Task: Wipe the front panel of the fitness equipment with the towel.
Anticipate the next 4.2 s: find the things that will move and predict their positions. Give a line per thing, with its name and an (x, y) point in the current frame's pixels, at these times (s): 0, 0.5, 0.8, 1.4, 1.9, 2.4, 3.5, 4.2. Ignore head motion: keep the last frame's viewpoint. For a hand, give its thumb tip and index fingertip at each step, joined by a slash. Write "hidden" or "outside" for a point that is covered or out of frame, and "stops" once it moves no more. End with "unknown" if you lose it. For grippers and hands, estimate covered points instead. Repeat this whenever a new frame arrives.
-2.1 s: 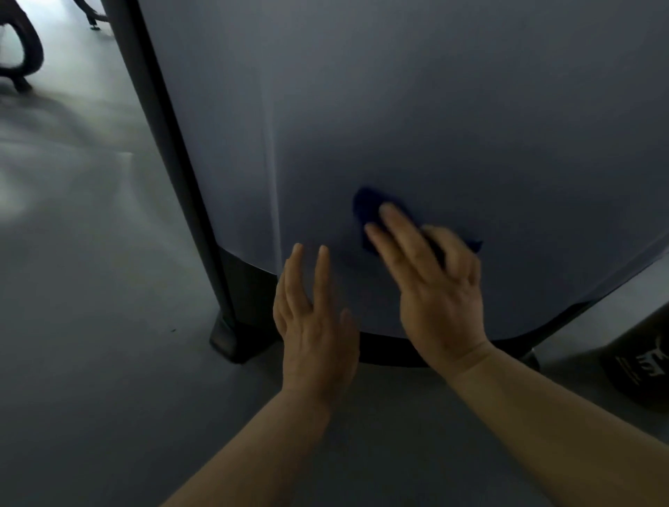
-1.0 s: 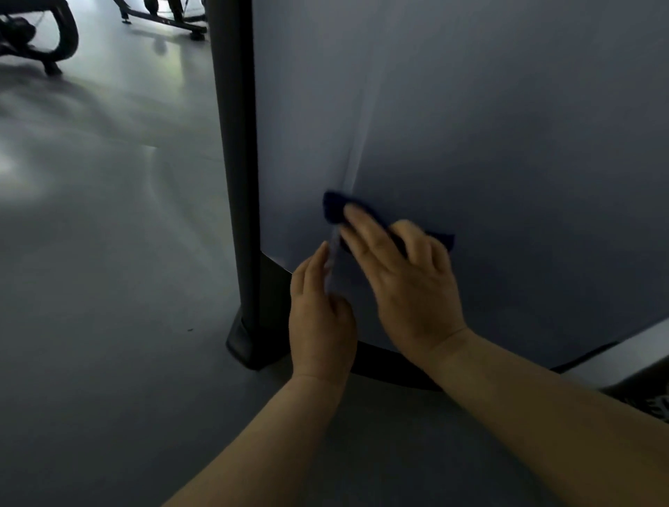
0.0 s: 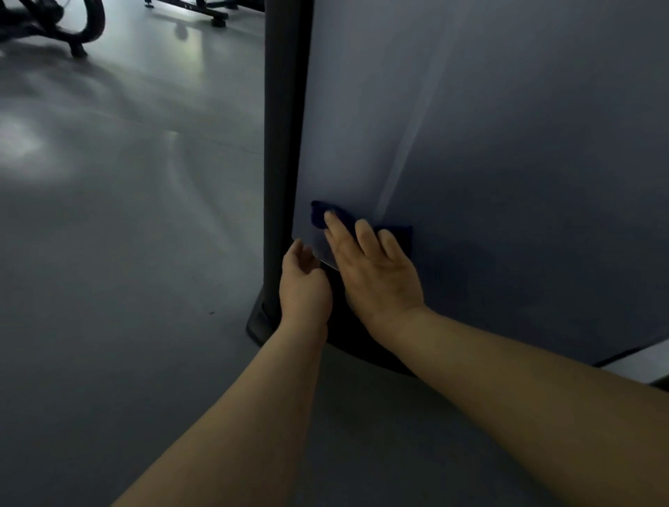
dark blue towel: (350, 223) (342, 256) (334, 247) (409, 247) (381, 310) (429, 304) (513, 321) (617, 337)
left hand: (317, 273)/(301, 240) (297, 280)/(280, 239) (297, 281)/(283, 241) (340, 296)/(349, 271) (339, 306)/(344, 266) (370, 307)/(355, 286) (477, 351)/(499, 329) (613, 349)/(625, 328)
right hand: (352, 264)/(330, 213) (333, 293)/(311, 251) (339, 292)/(319, 245) (417, 273)/(394, 242) (379, 337)/(360, 306) (433, 320)/(409, 298) (511, 343)/(521, 311) (569, 344)/(645, 324)

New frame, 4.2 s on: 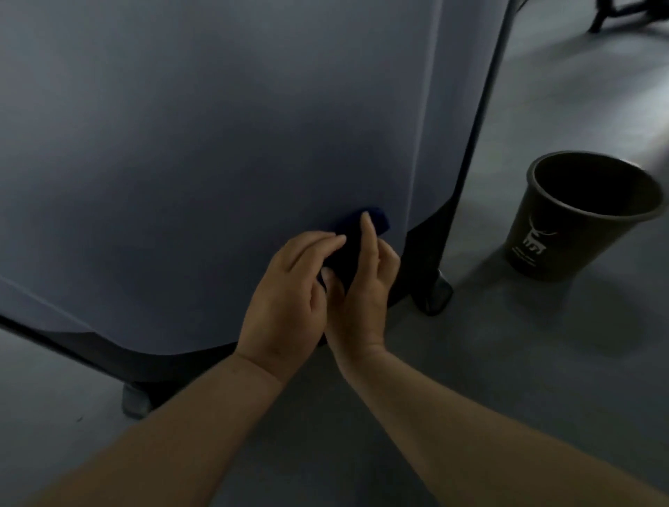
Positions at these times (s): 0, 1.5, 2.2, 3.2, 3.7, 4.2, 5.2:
dark blue towel: (353, 238) (364, 284) (343, 296) (320, 306) (276, 329) (234, 351) (197, 336)
left hand: (315, 265)/(335, 232) (264, 303)/(317, 279) (242, 318)/(285, 290) (188, 375)/(208, 320) unknown
right hand: (325, 268)/(361, 214) (363, 293)/(398, 259) (353, 290)/(395, 259) (330, 303)/(367, 282) unknown

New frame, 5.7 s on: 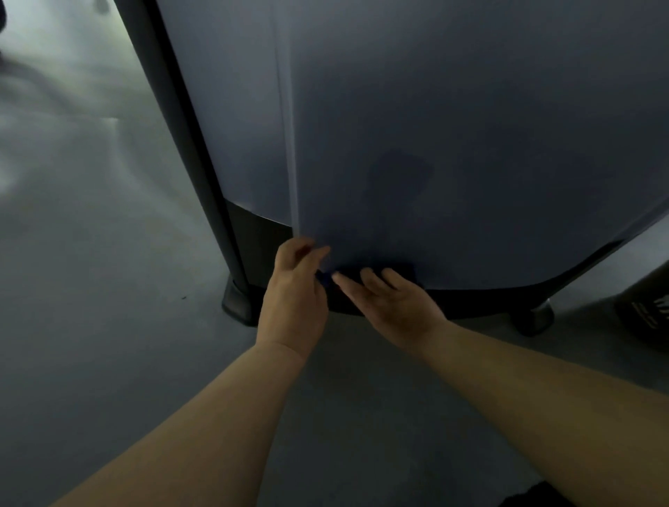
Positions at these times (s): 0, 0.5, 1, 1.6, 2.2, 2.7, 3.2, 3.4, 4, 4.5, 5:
dark blue towel: (361, 272) (448, 283) (523, 257) (579, 257) (602, 252) (607, 247) outside outside outside outside hidden
left hand: (309, 276)/(321, 246) (372, 293)/(390, 255) (489, 278)/(508, 260) (586, 254)/outside (629, 226)/(666, 211) (655, 212)/(664, 206) outside outside outside unknown
right hand: (375, 304)/(348, 272) (460, 302)/(426, 282) (541, 288)/(524, 256) (572, 280)/(614, 241) (602, 267)/(643, 228) (627, 243)/(661, 213) outside outside outside outside unknown

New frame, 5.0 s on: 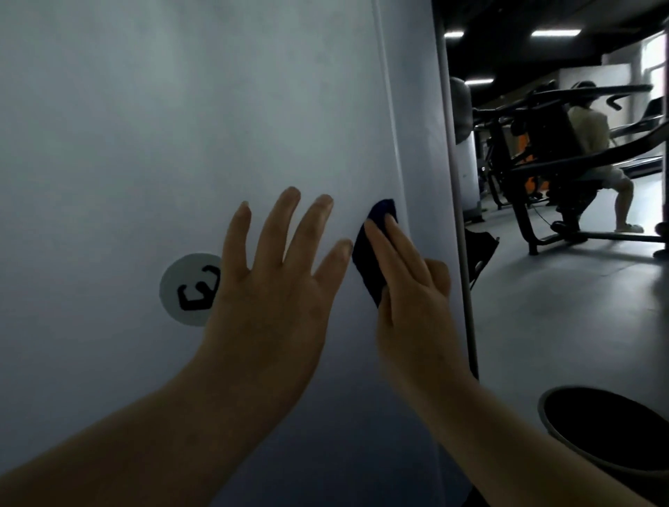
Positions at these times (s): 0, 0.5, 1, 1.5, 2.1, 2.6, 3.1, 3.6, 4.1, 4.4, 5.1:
dark blue towel: (373, 249) (338, 174) (260, 114) (257, 80) (174, 173) (183, 205) (81, 274) (37, 83) outside outside outside
left hand: (302, 296)/(324, 232) (258, 229)/(266, 154) (204, 209)/(181, 119) (157, 235)/(118, 140) (98, 295)/(27, 202) (76, 339)/(14, 257) (61, 345)/outside outside outside outside outside
right hand: (382, 294)/(374, 221) (356, 231)/(338, 142) (314, 178)/(251, 83) (295, 149)/(250, 34) (249, 246)/(170, 161) (231, 279)/(170, 198) (134, 324)/(74, 265) (127, 174)/(19, 67) outside outside outside

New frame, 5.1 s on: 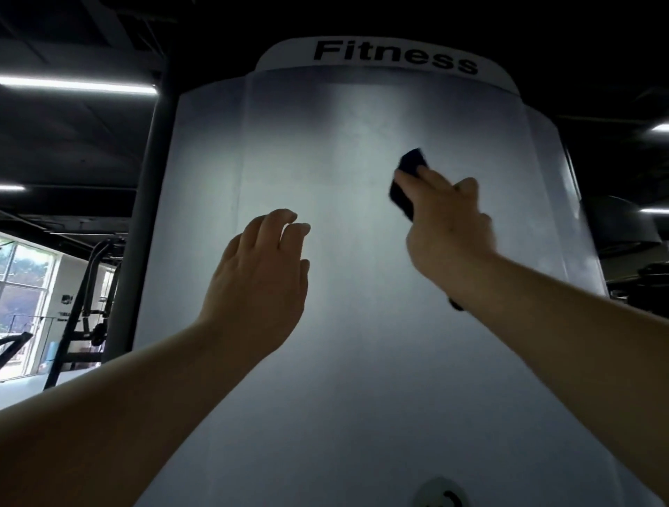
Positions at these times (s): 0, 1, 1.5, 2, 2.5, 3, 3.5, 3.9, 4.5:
dark blue towel: (409, 182) (332, 154) (348, 88) (344, 71) (275, 57) (288, 51) (279, 60) (283, 59) (335, 49)
left hand: (297, 266)/(296, 231) (283, 222)/(294, 168) (319, 122)/(315, 97) (306, 115)/(297, 85) (260, 99)/(248, 71) (251, 80)/(254, 52) (247, 56)/(257, 31) (249, 62)/(257, 39) (308, 64)/(308, 30)
right hand: (437, 225)/(401, 161) (369, 185)/(330, 133) (374, 124)/(351, 80) (360, 88)/(347, 68) (294, 62)/(276, 59) (303, 69)/(286, 49) (278, 91)/(270, 52) (305, 77)/(284, 55) (361, 71)/(337, 45)

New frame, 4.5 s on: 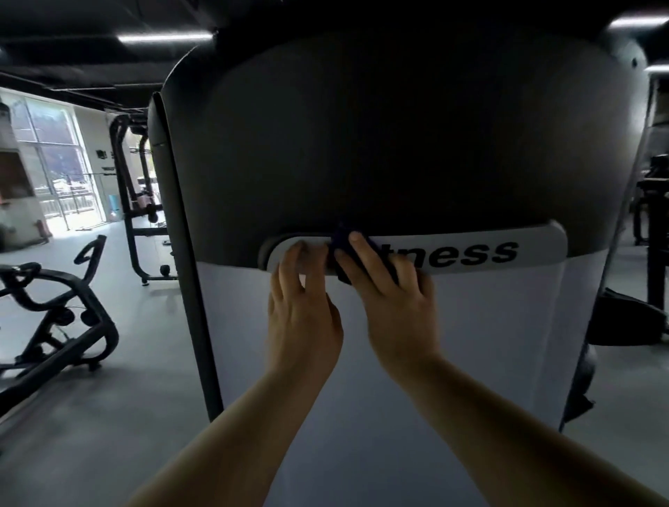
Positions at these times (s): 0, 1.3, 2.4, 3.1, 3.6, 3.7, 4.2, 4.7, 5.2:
dark blue towel: (350, 249) (548, 234) (487, 254) (421, 267) (317, 269) (305, 259) (308, 278) (391, 285) (523, 286)
left hand: (322, 302)/(318, 244) (491, 286)/(504, 239) (379, 310)/(412, 260) (308, 309)/(324, 262) (269, 319)/(266, 268) (263, 316)/(256, 268) (260, 324)/(253, 281) (335, 323)/(310, 276) (445, 338)/(441, 280)
right hand: (376, 300)/(352, 246) (540, 282)/(560, 217) (472, 304)/(496, 235) (403, 305)/(424, 243) (317, 327)/(306, 261) (316, 320)/(301, 258) (331, 304)/(298, 275) (428, 310)/(382, 278) (532, 332)/(526, 275)

